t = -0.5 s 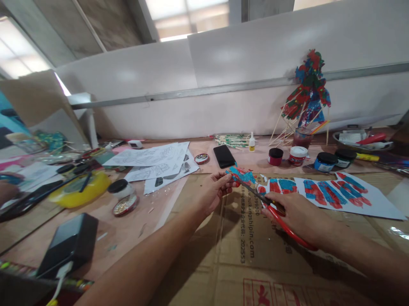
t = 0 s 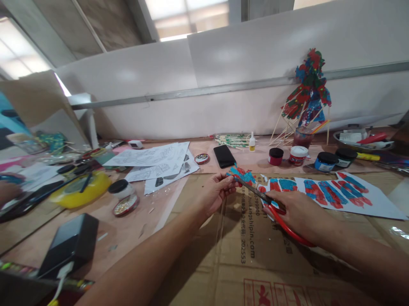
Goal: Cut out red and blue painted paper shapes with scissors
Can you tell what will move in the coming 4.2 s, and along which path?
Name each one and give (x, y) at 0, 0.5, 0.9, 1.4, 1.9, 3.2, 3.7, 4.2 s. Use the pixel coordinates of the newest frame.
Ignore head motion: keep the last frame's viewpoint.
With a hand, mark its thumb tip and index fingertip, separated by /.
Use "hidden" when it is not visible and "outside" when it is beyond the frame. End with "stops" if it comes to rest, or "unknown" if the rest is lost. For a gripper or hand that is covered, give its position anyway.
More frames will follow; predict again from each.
right hand: (269, 206)/(263, 203) (270, 206)/(264, 203) (270, 205)/(265, 204) (261, 211)/(263, 212) (261, 210)/(266, 216) stops

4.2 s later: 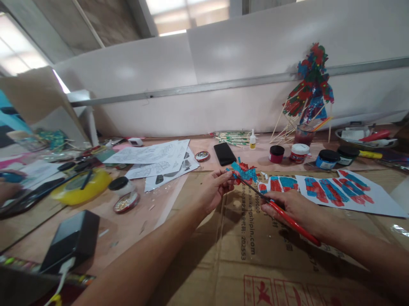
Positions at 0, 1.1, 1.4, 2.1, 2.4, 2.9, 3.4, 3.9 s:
right hand: (260, 207)/(263, 214) (260, 208)/(263, 215) (260, 207)/(262, 213) (261, 208)/(273, 217) stops

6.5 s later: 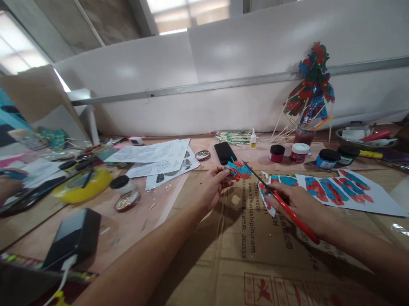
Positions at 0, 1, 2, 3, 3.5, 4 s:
red and yellow handled scissors: (278, 198) (262, 234) (262, 234) (262, 234) (262, 234) (252, 229)
fringed red and blue paper cutout: (239, 170) (253, 186) (263, 206) (248, 185) (235, 179) hidden
small white paper piece with red and blue shapes: (279, 181) (279, 181) (279, 181) (273, 192) (276, 193) (280, 191)
left hand: (231, 170)/(226, 172) (242, 176)/(235, 177) (252, 202)/(251, 204) (247, 190)/(239, 186) (232, 181)/(229, 181) unknown
right hand: (263, 200)/(259, 193) (261, 198)/(264, 184) (278, 226)/(263, 204) (271, 184)/(270, 178) (277, 181)/(275, 181) (253, 234)/(249, 227)

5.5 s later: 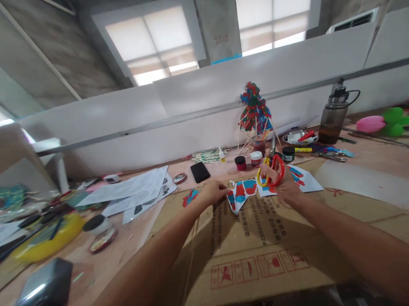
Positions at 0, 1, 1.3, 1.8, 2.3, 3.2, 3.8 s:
red and yellow handled scissors: hidden (253, 177) (256, 185) (249, 196) stops
small white paper piece with red and blue shapes: (240, 193) (237, 193) (220, 170) stops
left hand: (232, 192)/(228, 197) (230, 191)/(226, 191) (211, 174)/(205, 175) (211, 174)/(208, 174) (212, 175)/(209, 174) (215, 175)/(210, 174) (216, 175)/(212, 175)

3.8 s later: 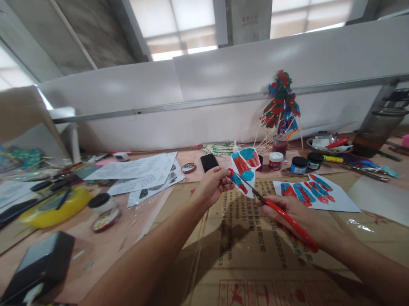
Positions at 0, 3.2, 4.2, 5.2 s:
red and yellow handled scissors: (272, 205) (279, 193) (279, 196) hidden
small white paper piece with red and blue shapes: (244, 169) (250, 195) (251, 162) (252, 169)
left hand: (234, 174)/(229, 173) (241, 184)/(234, 184) (254, 163)/(254, 165) (258, 170)/(258, 171)
right hand: (258, 209)/(263, 218) (264, 197)/(264, 192) (266, 198)/(259, 185) unknown

